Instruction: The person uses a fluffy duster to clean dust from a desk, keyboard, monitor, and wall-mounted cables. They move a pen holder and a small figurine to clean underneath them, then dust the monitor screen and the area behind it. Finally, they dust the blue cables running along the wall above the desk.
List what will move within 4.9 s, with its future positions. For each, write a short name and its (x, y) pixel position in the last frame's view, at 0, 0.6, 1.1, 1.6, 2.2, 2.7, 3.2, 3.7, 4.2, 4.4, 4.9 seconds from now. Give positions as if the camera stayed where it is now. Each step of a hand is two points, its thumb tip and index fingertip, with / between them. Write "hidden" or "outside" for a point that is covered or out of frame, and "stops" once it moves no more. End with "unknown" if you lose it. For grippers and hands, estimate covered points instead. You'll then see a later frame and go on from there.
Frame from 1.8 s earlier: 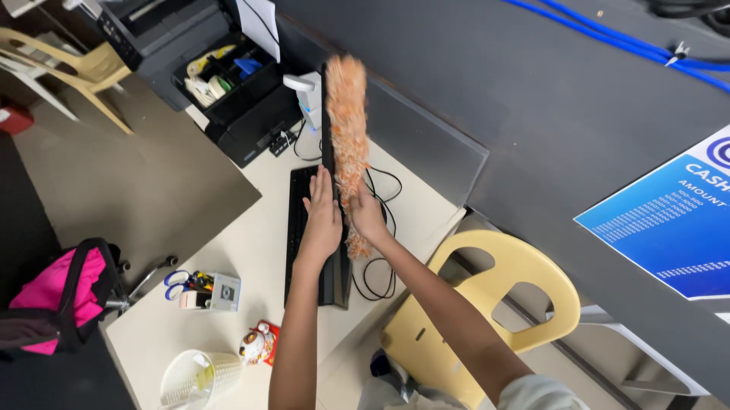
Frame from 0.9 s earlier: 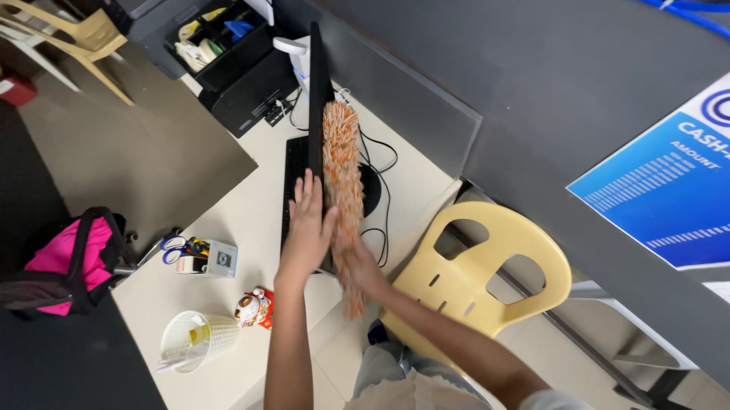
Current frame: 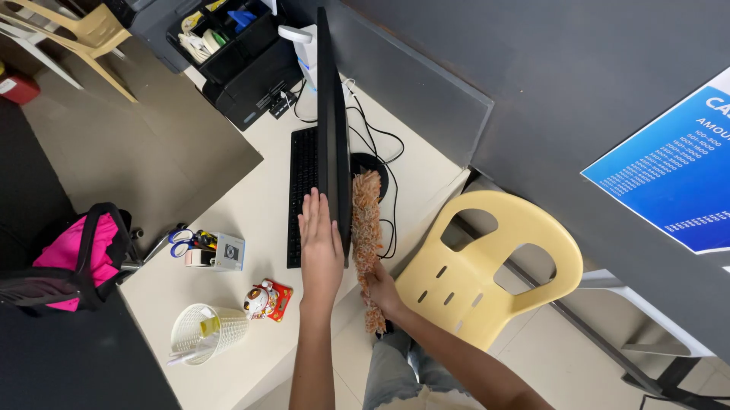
orange fluffy duster: (367, 245) (387, 127) (358, 25) (457, 186) (389, 116) (390, 133) (396, 138) (378, 127) (414, 147) (412, 147) (378, 143)
thin black cables: (394, 188) (394, 188) (394, 188) (394, 188) (394, 188) (394, 188) (386, 174) (378, 184) (380, 192) (381, 190) (378, 185)
left hand: (332, 222)/(321, 195) (331, 186)/(324, 163) (358, 114)/(358, 93) (377, 132)/(379, 117) (374, 125)/(378, 109) (396, 177)/(388, 152) (377, 136)/(367, 129) (360, 151)/(359, 152) (367, 155)/(357, 154) (363, 154)/(355, 158) (366, 147)/(358, 139)
right hand: (368, 273)/(369, 255) (395, 208)/(410, 174) (389, 55)/(379, 40) (464, 245)/(471, 231) (410, 140)/(405, 130) (410, 158)/(408, 145) (423, 167)/(419, 152) (402, 154)/(394, 145) (448, 180)/(442, 165) (444, 182)/(436, 164) (402, 164)/(391, 156)

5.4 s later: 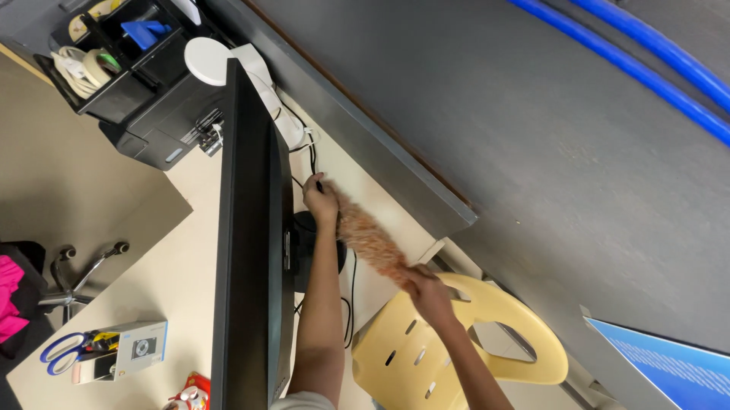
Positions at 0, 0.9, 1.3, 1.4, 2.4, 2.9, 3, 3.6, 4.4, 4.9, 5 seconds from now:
orange fluffy duster: (370, 239) (431, 296) (360, 253) (367, 274) (383, 256) (401, 279) (395, 266) (364, 253) (385, 335) (310, 346) (313, 341)
thin black cables: (349, 251) (354, 252) (348, 245) (347, 243) (348, 234) (349, 226) (341, 220) (342, 219) (367, 237) stops
left hand: (322, 185)/(320, 175) (362, 273)/(360, 272) (353, 270)/(351, 257) (351, 271)/(349, 256) (362, 254)/(355, 239) (352, 245)/(343, 221) (353, 238)/(341, 216) (349, 229)/(339, 214) (349, 314)/(348, 303) (308, 391)/(300, 356) (301, 404)/(297, 373)
right hand: (411, 282)/(399, 264) (475, 363)/(471, 338) (396, 299)/(383, 279) (403, 321)/(392, 299) (420, 317)/(420, 295) (446, 338)/(444, 315) (436, 319)/(434, 297) (396, 269)/(388, 264) (419, 397)/(420, 375) (338, 397)/(336, 375) (323, 373)/(322, 355)

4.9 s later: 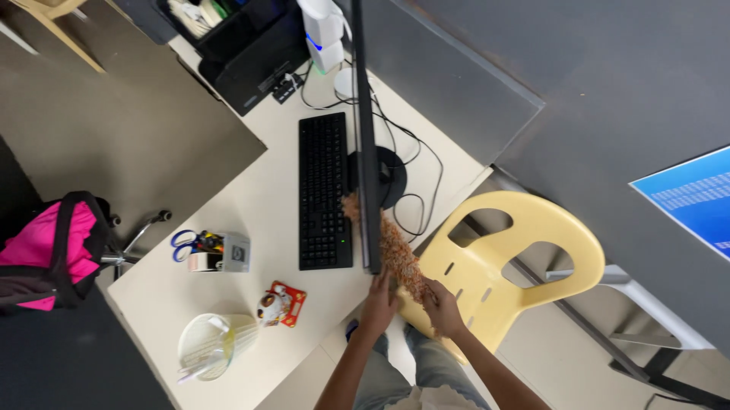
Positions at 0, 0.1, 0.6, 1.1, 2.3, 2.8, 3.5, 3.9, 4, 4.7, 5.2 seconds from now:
orange fluffy duster: (397, 255) (396, 255) (399, 265) (360, 198) (474, 254) (478, 217) (547, 248) (565, 264) (551, 297) (495, 283) (447, 313)
thin black cables: (428, 165) (428, 165) (428, 165) (428, 165) (430, 190) (426, 181) (447, 186) stops
left hand: (396, 295)/(387, 267) (393, 302)/(388, 277) (366, 307)/(370, 298) (354, 302)/(358, 297) (426, 238)/(422, 222) (413, 225)/(407, 222) (451, 251)/(449, 241) (474, 290)/(477, 284) (479, 299)/(482, 293) (476, 314)/(477, 310) (452, 328)/(453, 324)
right hand: (425, 294)/(421, 278) (407, 280)/(404, 267) (403, 272)/(406, 266) (382, 260)/(383, 253) (487, 311)/(492, 298) (496, 257)/(500, 243) (569, 302)/(571, 285) (584, 316)/(584, 302) (572, 320)/(573, 308) (518, 315)/(518, 305) (482, 323)/(478, 321)

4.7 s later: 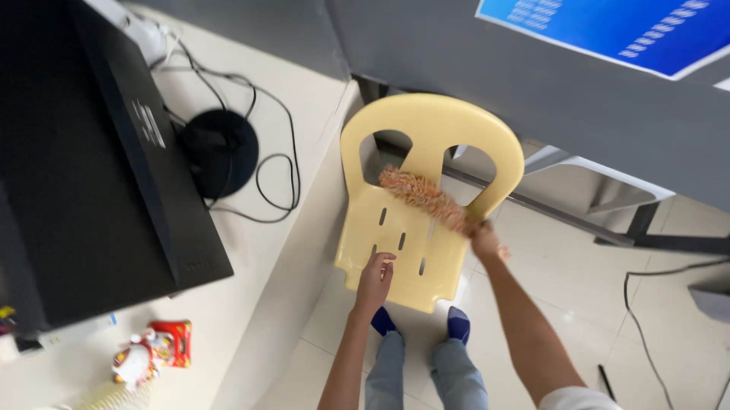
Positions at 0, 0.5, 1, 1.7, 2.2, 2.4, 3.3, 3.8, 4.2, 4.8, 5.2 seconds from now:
orange fluffy duster: (437, 205) (394, 258) (404, 306) (411, 236) (410, 273) (408, 289) outside outside (134, 379) (141, 379) (141, 379)
lucky cat figurine on red base: (152, 353) (152, 353) (152, 353) (152, 353) (152, 353) (152, 353) (152, 353) (152, 353) (152, 353) (75, 323) (89, 338)
yellow plastic chair: (419, 199) (419, 199) (419, 199) (407, 178) (425, 193) (413, 177) stops
left hand: (391, 264)/(393, 258) (385, 281)/(386, 276) (412, 304)/(406, 305) (424, 250)/(420, 244) (426, 294)/(416, 281) (424, 314)/(415, 300) outside/(270, 394) outside outside/(125, 409) (108, 374)/(119, 367) (161, 374)/(155, 350)
right hand: (471, 231)/(468, 221) (435, 254)/(430, 254) (448, 316)/(438, 308) (495, 132)/(506, 127) (530, 180)/(548, 156) (507, 248)/(503, 237) outside outside (162, 381)/(132, 368) (117, 332)/(74, 302) (135, 337)/(111, 306)

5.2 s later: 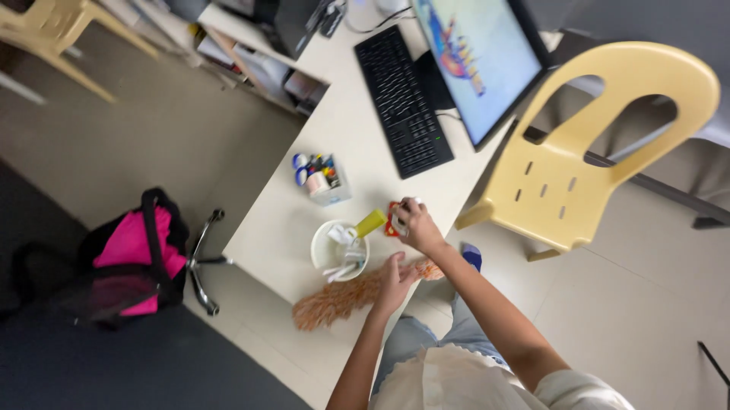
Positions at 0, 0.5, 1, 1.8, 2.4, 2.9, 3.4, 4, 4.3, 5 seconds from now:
orange fluffy duster: (359, 293) (359, 293) (359, 293) (359, 293) (359, 293) (372, 290) (546, 240) outside outside outside
lucky cat figurine on red base: (401, 219) (518, 165) (538, 62) (529, 30) (513, 56) stops
left hand: (415, 271)/(403, 254) (513, 194)/(499, 163) (528, 118)/(515, 101) (536, 128)/(535, 118) (444, 234)/(441, 231) (413, 292)/(407, 270) (537, 264)/(551, 242) (703, 121)/(728, 75) (678, 11)/outside outside
right hand: (403, 235)/(394, 206) (507, 182)/(508, 150) (528, 79)/(533, 45) (512, 83)/(526, 34) (441, 231)/(434, 221) (419, 285)/(417, 275) (602, 289)/(602, 290) (719, 66)/outside outside outside

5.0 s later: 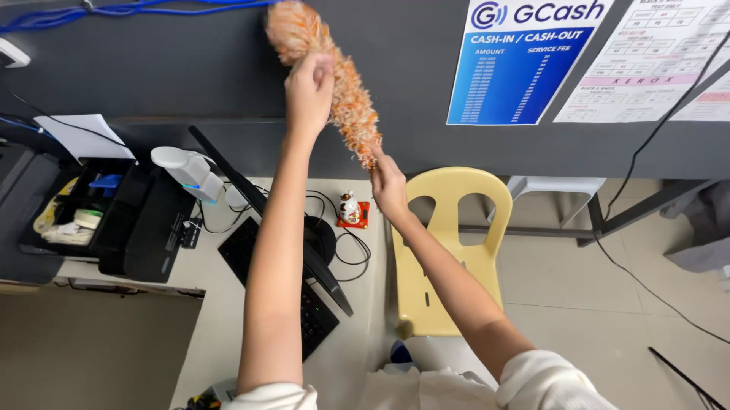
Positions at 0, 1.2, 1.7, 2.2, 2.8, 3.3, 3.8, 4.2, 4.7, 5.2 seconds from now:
orange fluffy duster: (340, 89) (391, 36) outside outside (421, 15) outside outside outside outside outside
left hand: (329, 65)/(328, 58) (303, 31)/(294, 10) (295, 25)/(303, 32) (282, 41)/(285, 39) (280, 24)/(289, 30) (239, 59)/(247, 57) (238, 44)/(234, 41) (246, 16)/(252, 22) (245, 42)/(253, 42) (202, 47)/(234, 26)
right hand: (376, 170)/(375, 150) (453, 69)/(451, 52) outside (428, 9)/outside (512, 64)/(505, 42) (412, 40)/(401, 21) (389, 10)/outside (403, 0)/outside (384, 13)/(408, 2) outside

